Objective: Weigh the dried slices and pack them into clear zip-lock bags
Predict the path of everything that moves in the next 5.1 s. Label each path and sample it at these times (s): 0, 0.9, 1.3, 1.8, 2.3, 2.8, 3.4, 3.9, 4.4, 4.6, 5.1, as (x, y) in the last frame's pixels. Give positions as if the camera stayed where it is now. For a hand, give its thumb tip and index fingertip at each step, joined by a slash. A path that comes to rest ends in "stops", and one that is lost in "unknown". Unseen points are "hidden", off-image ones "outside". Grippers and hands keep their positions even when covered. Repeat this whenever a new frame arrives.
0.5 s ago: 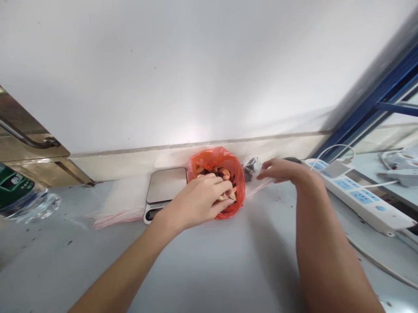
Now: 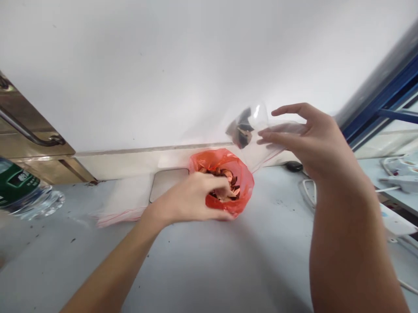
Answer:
clear zip-lock bag: (256, 135) (165, 176) (161, 177) (166, 178) (164, 180) (171, 169) (206, 155) (223, 126) (205, 144) (191, 153) (167, 157)
small bunch of dark dried slices: (241, 130) (158, 174) (157, 179) (157, 185) (156, 192) (162, 167) (194, 149) hidden hidden hidden hidden
left hand: (231, 208)/(222, 200) (159, 158)/(153, 144) (179, 183)/(178, 192) (169, 188)/(168, 200) (161, 175)/(161, 184) (156, 148)/(159, 148) (195, 139)/(192, 141) (219, 119)/(219, 121) (183, 145)/(175, 150) (175, 148)/(167, 159) (134, 164)/(134, 166)
right hand: (260, 132)/(269, 119) (170, 178)/(197, 180) (160, 177)/(190, 183) (178, 183)/(185, 190) (187, 171)/(189, 174) (182, 184)/(175, 155) (245, 172)/(245, 178) (236, 166)/(236, 152) (225, 144)/(231, 145) (208, 149)/(220, 150) (186, 151)/(190, 147)

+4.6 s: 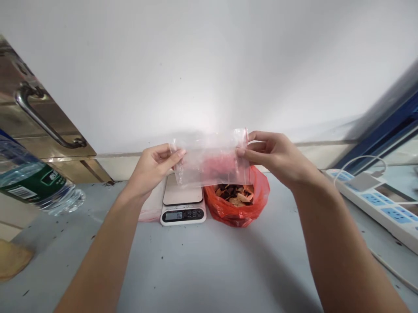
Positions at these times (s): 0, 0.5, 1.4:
clear zip-lock bag: (210, 157) (190, 159) (141, 200)
left hand: (193, 152)/(184, 163) (152, 167)/(150, 168) (135, 192)/(141, 188)
right hand: (228, 154)/(237, 155) (203, 155)/(205, 151) (133, 229)/(130, 215)

